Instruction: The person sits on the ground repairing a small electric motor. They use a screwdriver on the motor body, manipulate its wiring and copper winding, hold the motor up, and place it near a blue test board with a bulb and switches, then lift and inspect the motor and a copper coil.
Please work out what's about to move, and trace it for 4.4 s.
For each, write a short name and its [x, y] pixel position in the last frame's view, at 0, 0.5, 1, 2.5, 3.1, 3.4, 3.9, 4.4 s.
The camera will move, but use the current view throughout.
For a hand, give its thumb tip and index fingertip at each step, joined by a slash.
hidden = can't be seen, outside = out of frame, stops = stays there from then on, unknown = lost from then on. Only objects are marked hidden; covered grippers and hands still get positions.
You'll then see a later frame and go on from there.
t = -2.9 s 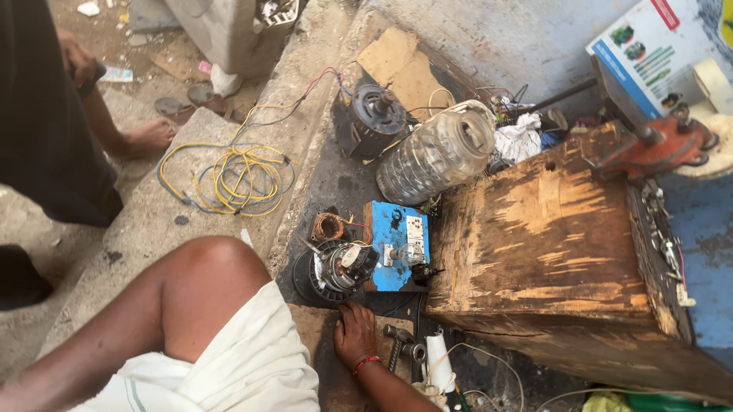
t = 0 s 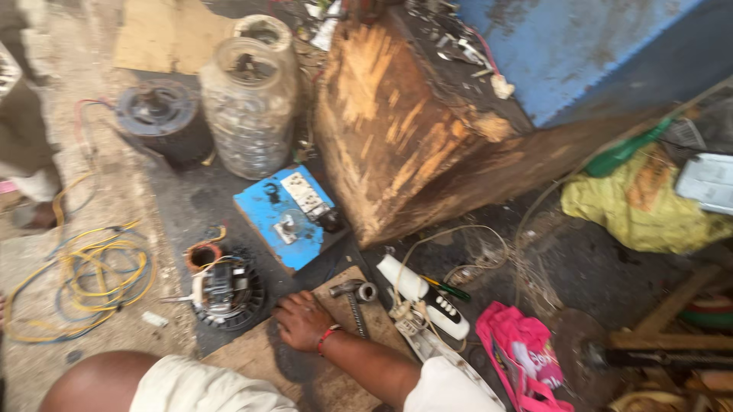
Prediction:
small electric motor with shaft: [222, 286] [222, 286] [222, 286] [192, 295] [141, 310] [132, 330] [147, 327] [166, 326]

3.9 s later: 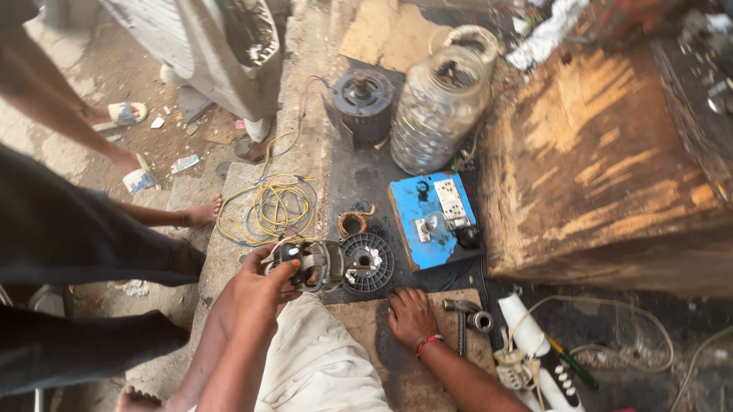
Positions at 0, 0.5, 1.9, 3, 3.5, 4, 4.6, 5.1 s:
small electric motor with shaft: [307, 265] [326, 270] [357, 283] [361, 278] [363, 281] [368, 279] [331, 285] [321, 284]
left hand: [293, 263]/[278, 245] [313, 271]/[293, 250] [336, 291]/[317, 270] [333, 284]/[320, 274] [346, 286]/[324, 269] [345, 285]/[324, 272] [315, 289]/[296, 274] [313, 285]/[291, 268]
right hand: [389, 309]/[387, 291] [390, 308]/[388, 291] [394, 309]/[397, 299] [400, 310]/[401, 298] [400, 309]/[402, 301] [399, 307]/[403, 300] [395, 313]/[393, 296] [392, 314]/[391, 297]

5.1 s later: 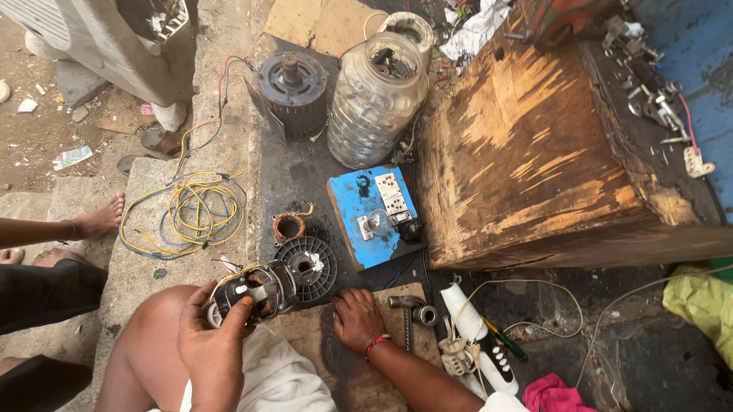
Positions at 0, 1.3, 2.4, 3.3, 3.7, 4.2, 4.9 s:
small electric motor with shaft: [254, 295] [279, 261] [303, 255] stops
copper coil stator: [289, 228] [289, 228] [289, 228] [289, 228] [289, 228] [292, 227] [232, 187]
left hand: [245, 301]/[216, 283] [277, 261]/[247, 231] [307, 260]/[293, 221] [316, 261]/[280, 218] [264, 218]/[251, 210] [291, 224]/[281, 210] [226, 184]/[224, 177]

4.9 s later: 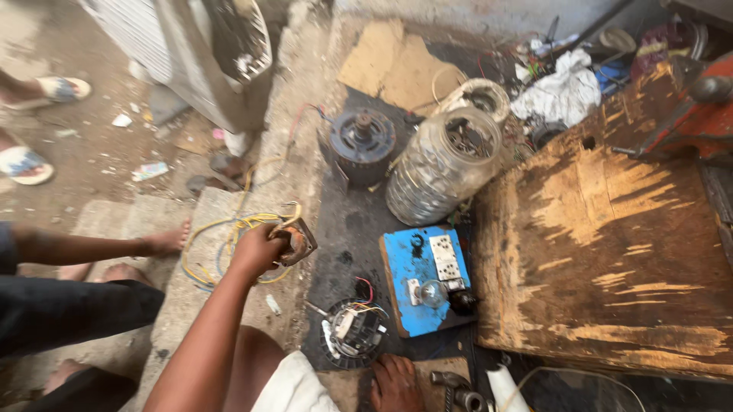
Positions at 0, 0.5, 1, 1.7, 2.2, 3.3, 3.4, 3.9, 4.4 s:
copper coil stator: [293, 241] [240, 307] [219, 368] [239, 376] [247, 361] [247, 358] [247, 360] [241, 362] [250, 357]
left hand: [289, 238]/[287, 228] [237, 298]/[245, 282] [217, 357]/[238, 337] [238, 372]/[263, 341] [248, 355]/[275, 331] [257, 355]/[279, 344] [254, 360]/[278, 344] [249, 362]/[283, 341] [256, 357]/[285, 342]

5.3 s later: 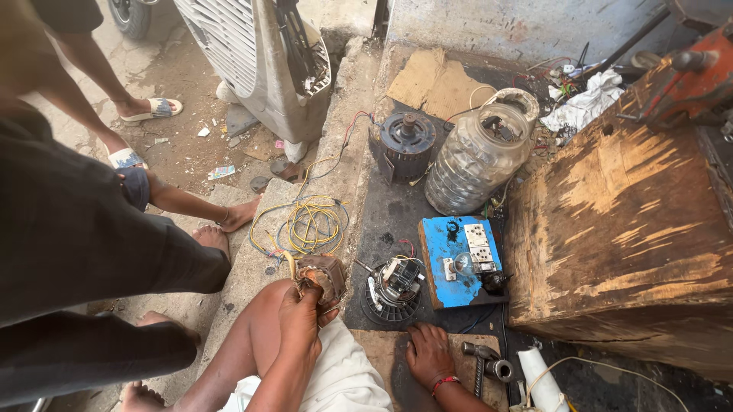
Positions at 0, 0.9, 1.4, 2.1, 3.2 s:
copper coil stator: [320, 284] [327, 251] [380, 229] [396, 242] [396, 242]
left hand: [316, 284]/[317, 277] [325, 251]/[317, 250] [374, 228]/[365, 226] [380, 227]/[368, 214] outside

